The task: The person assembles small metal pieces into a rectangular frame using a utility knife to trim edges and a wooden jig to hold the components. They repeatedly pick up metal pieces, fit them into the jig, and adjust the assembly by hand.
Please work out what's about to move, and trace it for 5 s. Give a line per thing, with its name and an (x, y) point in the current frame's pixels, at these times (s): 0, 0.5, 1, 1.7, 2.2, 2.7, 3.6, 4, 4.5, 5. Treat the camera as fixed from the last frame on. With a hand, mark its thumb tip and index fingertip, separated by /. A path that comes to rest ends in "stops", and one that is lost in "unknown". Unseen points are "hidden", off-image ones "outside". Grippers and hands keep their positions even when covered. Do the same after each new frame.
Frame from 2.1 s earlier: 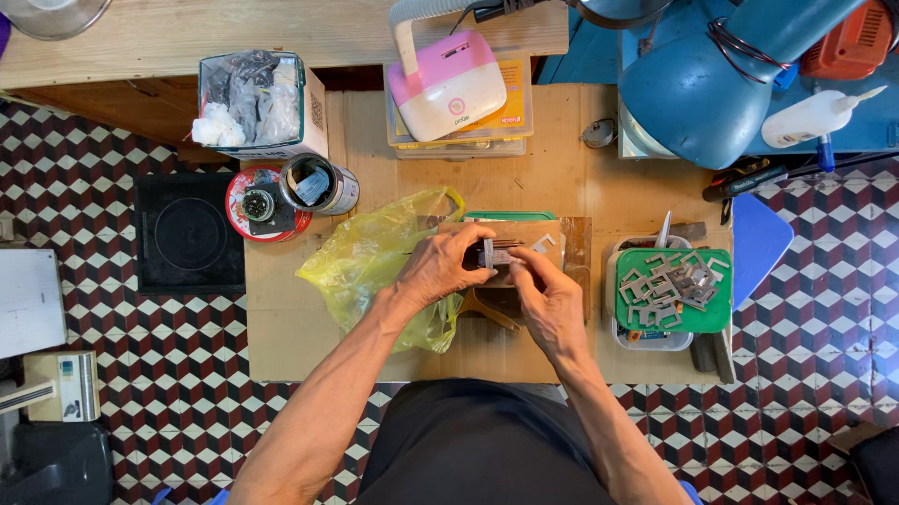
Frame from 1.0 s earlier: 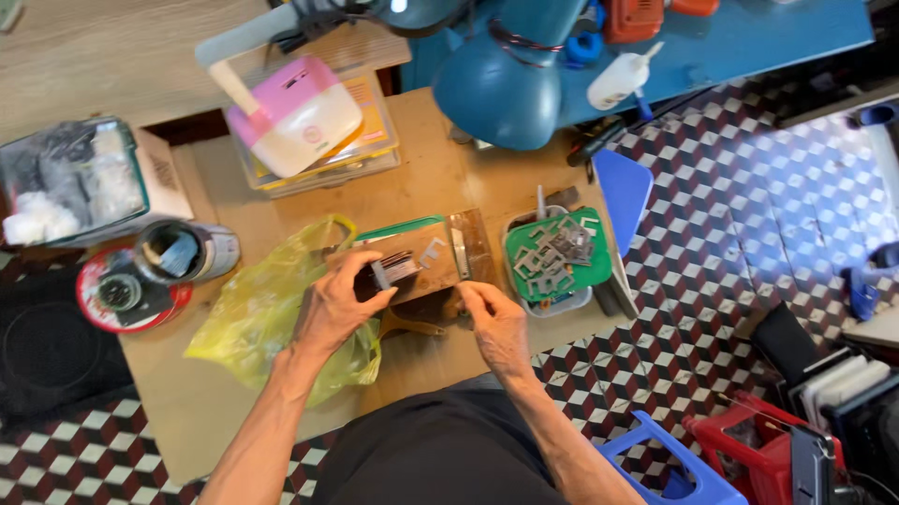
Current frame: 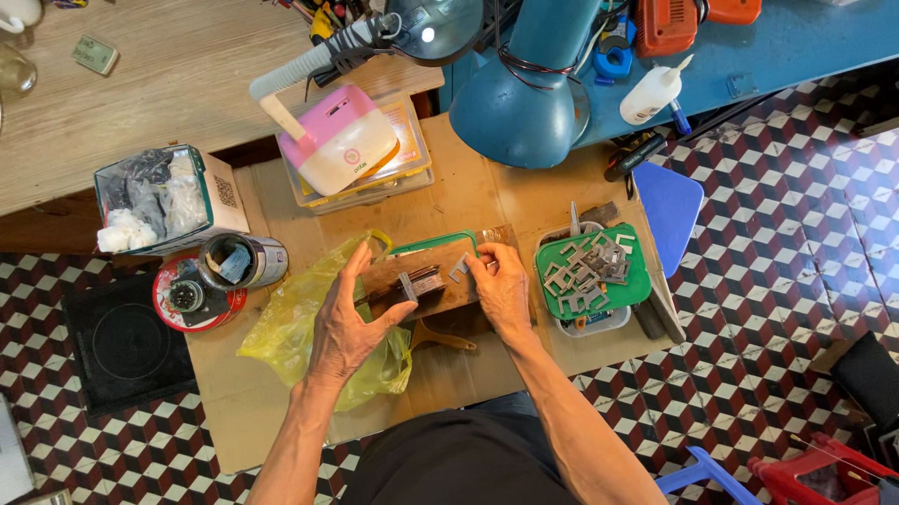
E-shaped metal lamination: (461, 267) (473, 267) (475, 264) (478, 267) (475, 267) (502, 320) (525, 294) (533, 296) hidden hidden
left hand: (414, 310)/(360, 242) (461, 282)/(458, 251) (464, 277)/(463, 262) (472, 284)/(470, 269) (475, 279)/(470, 269) (502, 325)/(500, 321) (530, 295)/(530, 304) (538, 304)/(531, 299) (563, 325)/(544, 312) (574, 321)/(550, 308)
right hand: (471, 260)/(481, 253) (487, 280)/(490, 270) (484, 275)/(484, 263) (494, 266)/(484, 264) (515, 290)/(501, 282) (638, 255)/(639, 244) (603, 282)/(598, 264) (598, 243)/(596, 239) (618, 307)/(616, 295) (602, 314)/(609, 295)

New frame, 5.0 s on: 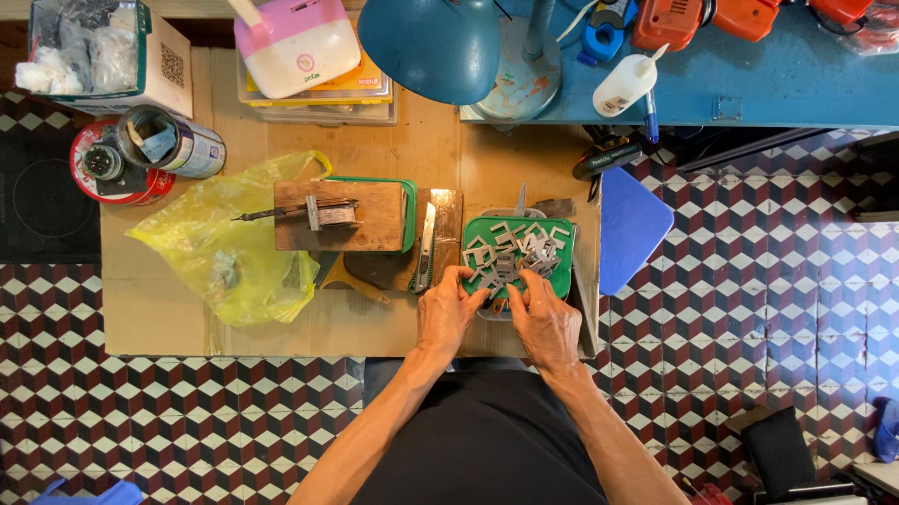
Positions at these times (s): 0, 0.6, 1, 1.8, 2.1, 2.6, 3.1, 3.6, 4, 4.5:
E-shaped metal lamination: hidden hidden (473, 244) (408, 170) (380, 190) (327, 235) (315, 231) (315, 224) (314, 219) (308, 215)
left hand: (486, 291)/(468, 273) (465, 275)/(471, 266) (469, 249)/(470, 233) (399, 189)/(398, 170) (366, 237)/(354, 206) (278, 235)/(273, 217) (309, 242)/(305, 185) (311, 230)/(310, 183) (308, 222)/(314, 181) (309, 219)/(315, 183)
right hand: (510, 289)/(523, 274) (509, 271)/(512, 268) (478, 252)/(485, 244) (420, 196)/(429, 191) (395, 210)/(403, 205) (340, 250)/(346, 246) (331, 248)/(334, 242) (330, 241)/(332, 235) (329, 234)/(330, 231) (322, 232)/(322, 225)

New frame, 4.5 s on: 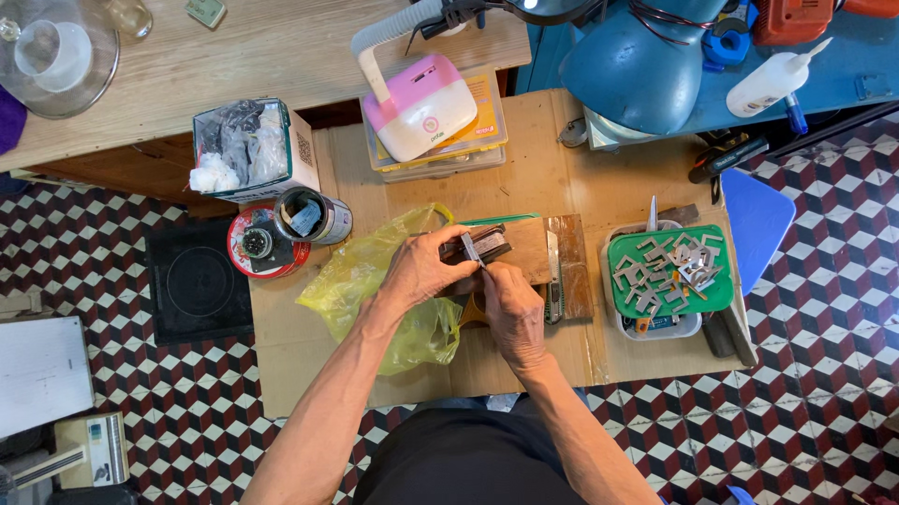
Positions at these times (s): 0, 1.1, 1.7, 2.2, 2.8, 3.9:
E-shaped metal lamination: (482, 262) (523, 275) hidden hidden hidden (530, 253)
left hand: (475, 266)/(471, 231) (482, 278)/(466, 241) (475, 276)/(466, 240) (483, 279)/(468, 238) (480, 277)/(469, 239) (473, 275)/(450, 230)
right hand: (487, 276)/(489, 270) (532, 272)/(526, 262) (483, 274)/(484, 258) (505, 268)/(502, 254) (486, 283)/(489, 276) (580, 291)/(571, 301)

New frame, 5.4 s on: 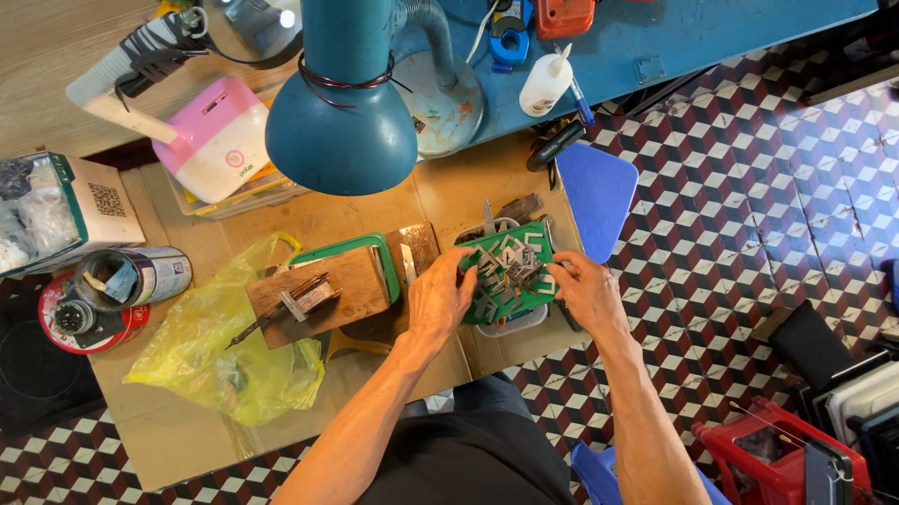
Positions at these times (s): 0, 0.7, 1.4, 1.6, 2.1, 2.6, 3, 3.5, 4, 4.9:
E-shaped metal lamination: hidden hidden hidden hidden hidden hidden (509, 263) (456, 271) (413, 291) (361, 328)
left hand: (474, 270)/(469, 250) (508, 297)/(503, 288) (468, 297)/(462, 288) (456, 311)/(446, 301) (480, 330)/(461, 311) (474, 320)/(467, 302) (467, 308)/(459, 293) (451, 284)/(445, 262) (401, 291)/(395, 277) (330, 339)/(349, 326)
right hand: (553, 269)/(553, 265) (555, 269)/(560, 265) (539, 253)/(542, 238) (540, 252)/(544, 241) (527, 272)/(536, 274) (512, 258)/(524, 244) (510, 259)/(513, 254) (471, 288)/(469, 279) (425, 307)/(424, 296) (379, 317)/(368, 311)

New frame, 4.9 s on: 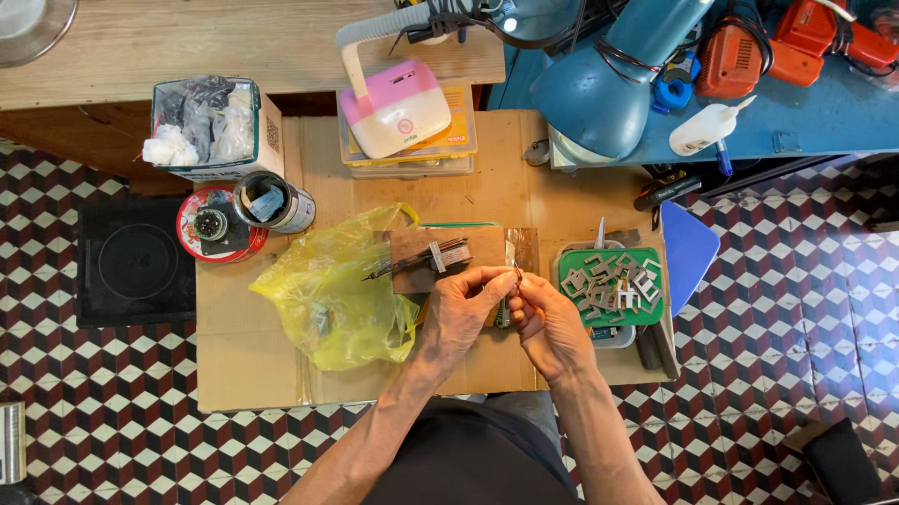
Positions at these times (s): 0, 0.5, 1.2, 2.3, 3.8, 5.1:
E-shaped metal lamination: (517, 282) (518, 288) (544, 202) (538, 179) (531, 209) (515, 240)
left hand: (507, 279)/(514, 276) (508, 285)/(517, 285) (537, 195)/(545, 203) (525, 186)/(534, 197) (512, 233)/(518, 242) (510, 253)/(509, 226)
right hand: (527, 279)/(514, 273) (529, 282)/(520, 281) (554, 209)/(547, 205) (553, 186)/(545, 177) (532, 219)/(533, 211) (525, 242)/(513, 218)

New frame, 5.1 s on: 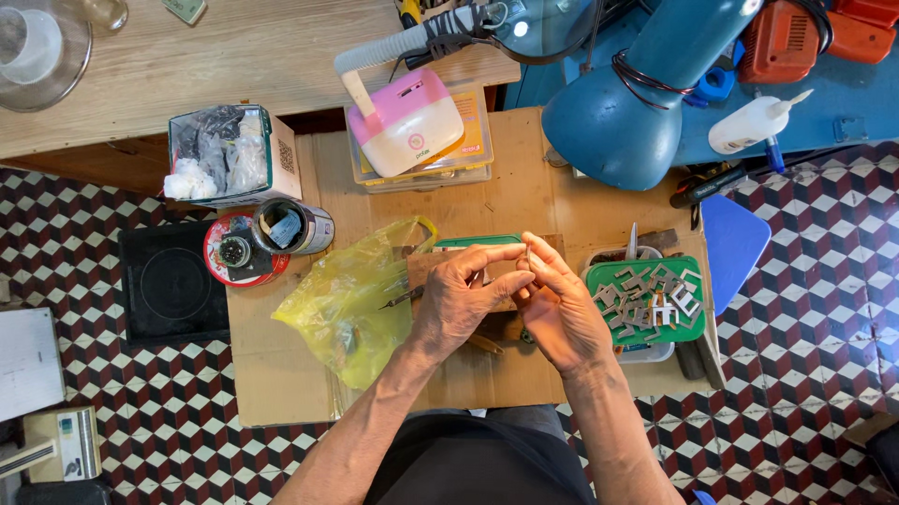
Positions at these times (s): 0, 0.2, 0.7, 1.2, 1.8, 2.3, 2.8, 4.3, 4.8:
E-shaped metal lamination: (530, 262) (530, 259) (527, 256) (484, 308) (469, 298) (467, 294) (464, 289) (477, 295) hidden
left hand: (524, 280)/(522, 250) (528, 282)/(525, 250) (500, 264)/(497, 244) (459, 319)/(442, 258) (458, 301)/(451, 259) (461, 298)/(454, 258) (460, 296)/(455, 257) (470, 299)/(455, 263) (465, 292)/(449, 255)
right hand: (540, 264)/(527, 236) (539, 258)/(527, 228) (537, 259)/(534, 245) (489, 312)/(495, 306) (472, 305)/(479, 300) (470, 303)/(478, 299) (469, 299)/(473, 294) (486, 313)/(496, 290) (602, 347)/(605, 337)

